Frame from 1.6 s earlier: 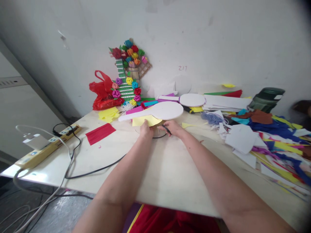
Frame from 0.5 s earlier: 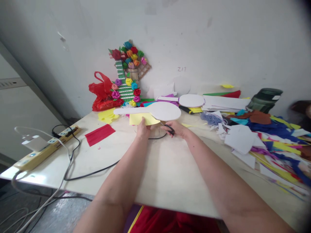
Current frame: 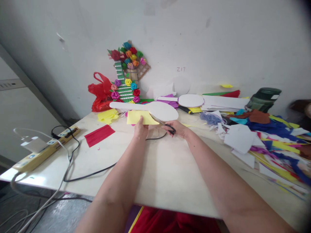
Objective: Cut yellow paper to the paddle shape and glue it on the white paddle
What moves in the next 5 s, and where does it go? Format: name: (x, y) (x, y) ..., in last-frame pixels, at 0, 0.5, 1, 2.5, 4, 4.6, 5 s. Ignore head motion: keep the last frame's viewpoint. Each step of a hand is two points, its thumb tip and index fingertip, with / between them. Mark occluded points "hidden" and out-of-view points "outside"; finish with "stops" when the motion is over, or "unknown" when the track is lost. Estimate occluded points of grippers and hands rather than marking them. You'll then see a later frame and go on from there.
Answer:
black-handled scissors: (168, 127) (169, 128) (169, 128) (180, 116) (179, 112) (183, 113) (184, 113)
left hand: (142, 116)/(139, 113) (142, 117)/(137, 113) (142, 117)/(137, 113) (144, 120)/(138, 115) (151, 118)/(147, 113) (149, 118)/(144, 114) (149, 118)/(144, 114)
right hand: (162, 128)/(166, 130) (163, 129)/(168, 131) (163, 129)/(166, 132) (171, 117)/(178, 116) (171, 114)/(177, 111) (175, 111)/(180, 112) (177, 112)/(181, 113)

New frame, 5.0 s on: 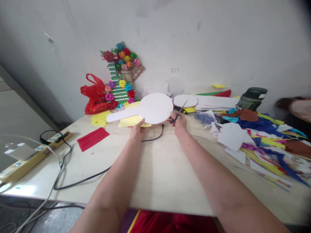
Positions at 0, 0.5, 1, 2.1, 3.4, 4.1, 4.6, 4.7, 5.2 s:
white paddle with yellow paper backing: (150, 109) (149, 109) (148, 109) (153, 108) (159, 107) (160, 109) (158, 110) stops
black-handled scissors: (178, 114) (177, 115) (177, 114) (180, 116) (184, 115) stops
yellow paper offcut: (132, 121) (131, 121) (130, 121) (133, 118) (146, 122) (159, 129) (152, 133) stops
left hand: (144, 119)/(139, 115) (143, 119)/(138, 115) (143, 119)/(138, 115) (144, 118)/(140, 112) (133, 114)/(138, 112) (150, 119)/(151, 116) (151, 122)/(154, 118) stops

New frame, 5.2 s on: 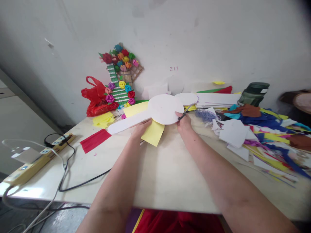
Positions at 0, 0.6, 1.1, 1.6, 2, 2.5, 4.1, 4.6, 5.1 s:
white paddle with yellow paper backing: (158, 111) (157, 111) (159, 110) (159, 103) (158, 109) (158, 111) (161, 114) (160, 117) (160, 118)
yellow paper offcut: (153, 133) (153, 133) (176, 135) (205, 137) stops
right hand: (176, 113)/(180, 110) (175, 113)/(179, 111) (177, 113)/(181, 112) (179, 107)/(183, 106) (177, 111)/(180, 110) (176, 112)/(180, 111) unknown

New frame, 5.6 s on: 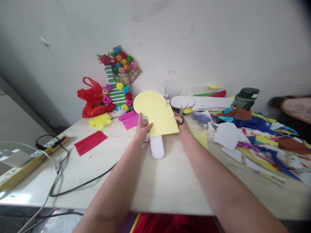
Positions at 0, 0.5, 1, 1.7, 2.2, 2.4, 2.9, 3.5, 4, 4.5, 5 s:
white paddle with yellow paper backing: (154, 113) (137, 110) (136, 107) (124, 107) (120, 107) (118, 107) (126, 106) (129, 107) stops
black-handled scissors: (180, 116) (172, 117) (157, 123) (159, 125) (159, 128) (161, 128) (157, 128) (156, 126) stops
left hand: (154, 123)/(141, 114) (142, 120)/(134, 118) (140, 118)/(134, 118) (138, 119)/(135, 117) (136, 120)/(134, 117) (135, 120)/(132, 117) (141, 119)/(139, 116) stops
right hand: (174, 117)/(172, 114) (163, 119)/(168, 118) (152, 132)/(155, 126) (153, 132)/(156, 125) (156, 134)/(158, 129) (158, 133)/(159, 130) (155, 133)/(157, 128) (153, 133)/(156, 126) (152, 132)/(155, 129) (152, 133)/(156, 130) (152, 133)/(155, 128)

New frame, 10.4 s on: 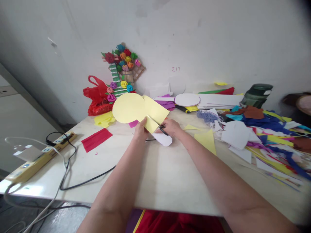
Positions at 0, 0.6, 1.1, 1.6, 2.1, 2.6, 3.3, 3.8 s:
right hand: (157, 131)/(160, 128) (157, 132)/(159, 127) (158, 130)/(156, 121) (155, 131)/(157, 130) (156, 131)/(158, 130) (157, 131)/(158, 130) (157, 130)/(160, 132) (156, 130)/(160, 128)

